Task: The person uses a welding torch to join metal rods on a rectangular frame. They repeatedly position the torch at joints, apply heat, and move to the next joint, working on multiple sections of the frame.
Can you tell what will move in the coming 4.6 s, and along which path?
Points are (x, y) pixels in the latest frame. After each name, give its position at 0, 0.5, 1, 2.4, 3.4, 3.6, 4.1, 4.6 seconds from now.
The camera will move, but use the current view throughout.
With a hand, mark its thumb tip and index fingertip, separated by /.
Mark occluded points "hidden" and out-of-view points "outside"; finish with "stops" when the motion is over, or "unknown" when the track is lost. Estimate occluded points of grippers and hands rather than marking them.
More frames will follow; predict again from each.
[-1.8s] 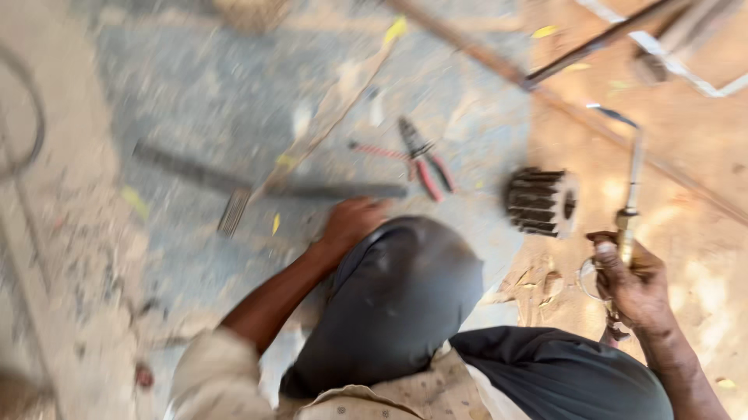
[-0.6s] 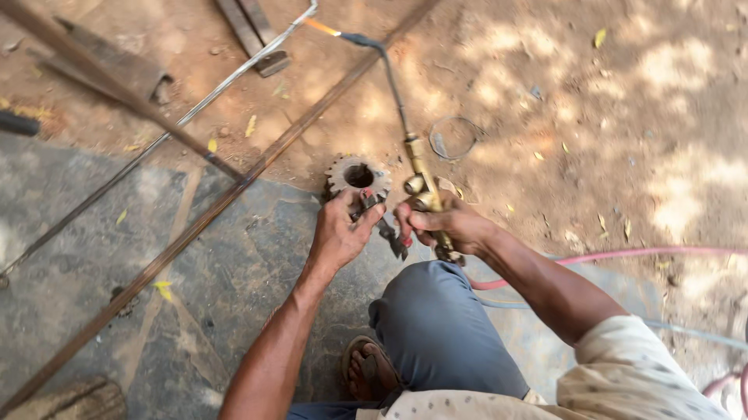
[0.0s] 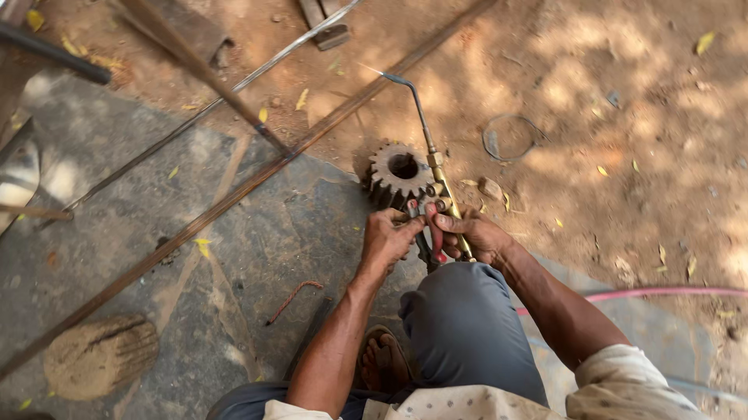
brass welding torch: (437, 167) (438, 160) (515, 106) (550, 80) (548, 87) (550, 80) (507, 76) hidden
red-handled pliers: (429, 236) (434, 231) (474, 195) (493, 187) (477, 181) (481, 171) (493, 164) (235, 175)
small coil of filler wire: hidden hidden (409, 239) (446, 225) (469, 225) (468, 223) hidden hidden
left hand: (427, 218)/(414, 223) (431, 208)/(421, 210) (411, 231)/(398, 209) (452, 215)/(451, 214) (482, 217)/(484, 219) (486, 212)/(485, 214) (544, 176)/(494, 107) unknown
right hand: (439, 220)/(437, 225) (447, 212)/(443, 208) (518, 162)/(503, 167) (541, 132)/(523, 152) (546, 137)/(512, 144) (545, 133)/(512, 136) (499, 142)/(487, 142) unknown

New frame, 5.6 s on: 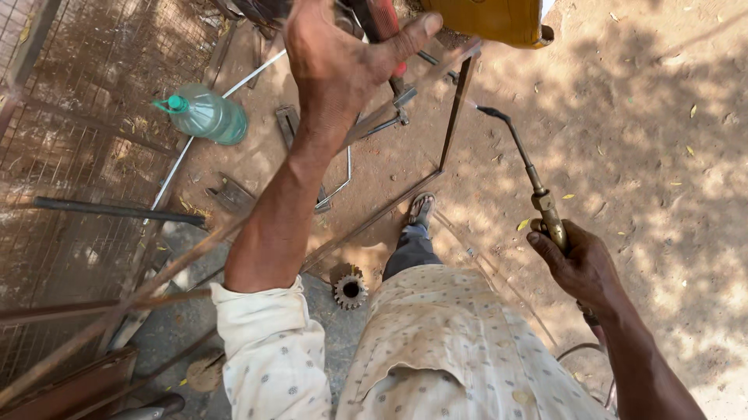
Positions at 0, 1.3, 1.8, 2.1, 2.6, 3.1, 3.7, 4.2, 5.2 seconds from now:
brass welding torch: (543, 204) (485, 176) (489, 172) (487, 172) (488, 174) (486, 171) (484, 169) stops
red-handled pliers: (383, 29) (359, 44) stops
left hand: (425, 27)/outside (406, 62)/(351, 17) (399, 64)/(346, 23) (400, 65)/(343, 19) (400, 69)/(343, 21) (402, 69)/(344, 19) (403, 69)/(342, 20) (403, 69)/(342, 19) (398, 66)/(337, 13)
right hand: (532, 235)/(537, 227) (482, 194)/(484, 208) (485, 192)/(490, 210) (482, 191)/(489, 209) (483, 193)/(488, 209) (481, 189)/(487, 208) (480, 187)/(487, 207) stops

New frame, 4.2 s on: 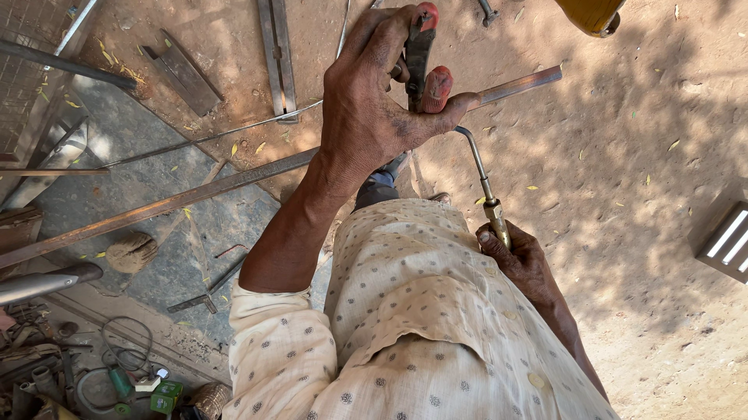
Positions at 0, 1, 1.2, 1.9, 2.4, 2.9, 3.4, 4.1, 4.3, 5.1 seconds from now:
red-handled pliers: (425, 62) (424, 58) (423, 57) (421, 47) (420, 45) (418, 44) (417, 43) (414, 43) (414, 42) (421, 42)
small coil of filler wire: (397, 71) (397, 67) (397, 67) (393, 61) (393, 61) (392, 58) (389, 59) (387, 57) (387, 58) (393, 58)
left hand: (471, 108)/(424, 13) (468, 103)/(423, 6) (468, 101)/(423, 6) (469, 93)/outside (468, 86)/outside (465, 90)/outside (467, 88)/outside (465, 88)/outside (465, 87)/outside (470, 87)/outside

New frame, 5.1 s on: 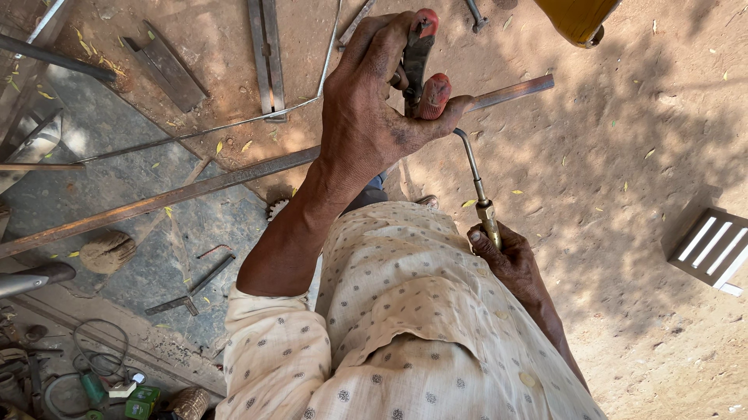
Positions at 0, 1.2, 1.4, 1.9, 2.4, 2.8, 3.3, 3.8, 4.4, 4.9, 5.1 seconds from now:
brass welding torch: (485, 212) (487, 212) (489, 211) (513, 218) (463, 229) (435, 236) (424, 239) stops
red-handled pliers: (423, 66) (427, 67) (428, 66) (422, 59) (414, 62) (427, 70) (417, 77) stops
left hand: (466, 108)/(424, 18) (468, 109)/(427, 23) (472, 108)/(430, 18) (466, 105)/(424, 13) (456, 107)/(411, 7) (463, 99)/(424, 11) (454, 104)/(416, 41) (449, 107)/(410, 41) (449, 104)/(407, 30) stops
right hand: (472, 233)/(468, 245) (475, 234)/(470, 241) (476, 234)/(472, 242) (487, 242)/(477, 240) (450, 247)/(459, 247) (418, 252)/(428, 259) (404, 253)/(415, 250) stops

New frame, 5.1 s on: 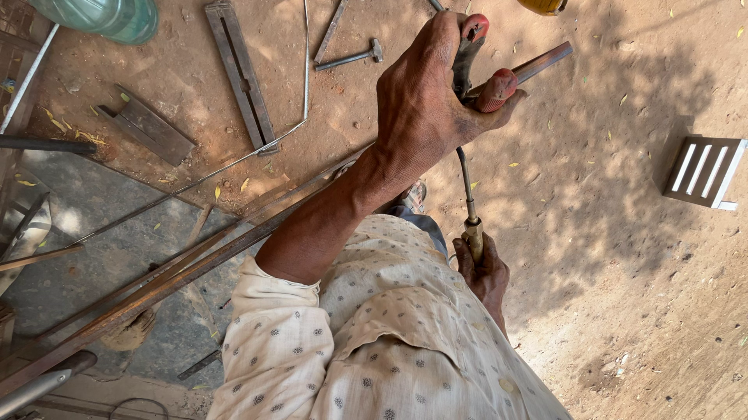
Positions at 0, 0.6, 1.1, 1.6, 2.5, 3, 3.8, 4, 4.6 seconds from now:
left hand: (519, 90)/(473, 32) (521, 88)/(473, 20) (524, 91)/(464, 2) (523, 89)/(468, 2) (526, 90)/(477, 6) (528, 88)/(480, 7) (528, 88)/(474, 3) (527, 86)/(473, 1) (531, 86)/(481, 5)

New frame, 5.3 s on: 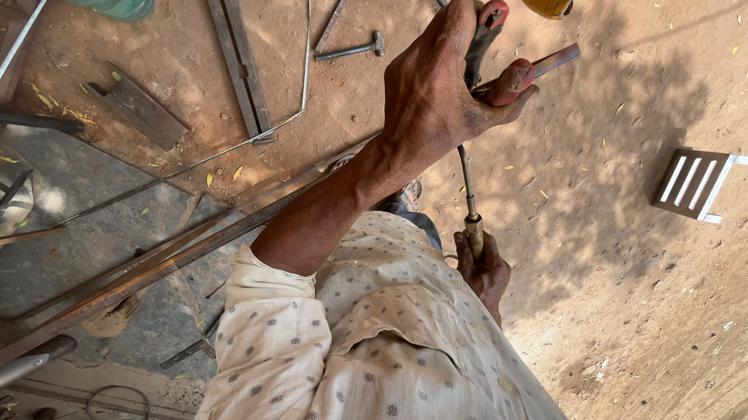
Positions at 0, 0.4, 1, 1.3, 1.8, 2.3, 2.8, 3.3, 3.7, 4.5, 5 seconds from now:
brass welding torch: (473, 225) (474, 225) (473, 223) (474, 222) (474, 221) (473, 219) (518, 233) (572, 213) (467, 159) (173, 392) outside
red-handled pliers: (490, 61) (489, 60) (489, 58) (488, 57) (487, 55) (487, 54) (449, 21) (311, 216) (422, 275) (245, 418) outside
small coil of filler wire: hidden hidden hidden hidden hidden hidden hidden (300, 233) (390, 264) outside outside
left hand: (534, 82)/outside (535, 84)/(488, 5) (533, 82)/(489, 22) (533, 80)/(488, 17) (533, 76)/(490, 19) (533, 79)/(487, 18) (462, 39)/outside (332, 227)/(289, 170) (402, 271)/(401, 239) outside/(210, 413) outside
right hand: (460, 237)/(467, 233) (460, 237)/(467, 234) (459, 235)/(466, 232) (460, 234)/(468, 230) (459, 233)/(468, 228) (459, 232)/(467, 228) (494, 238)/(493, 236) (556, 236)/(543, 220) (464, 221)/(444, 209) (240, 415)/(238, 393) outside

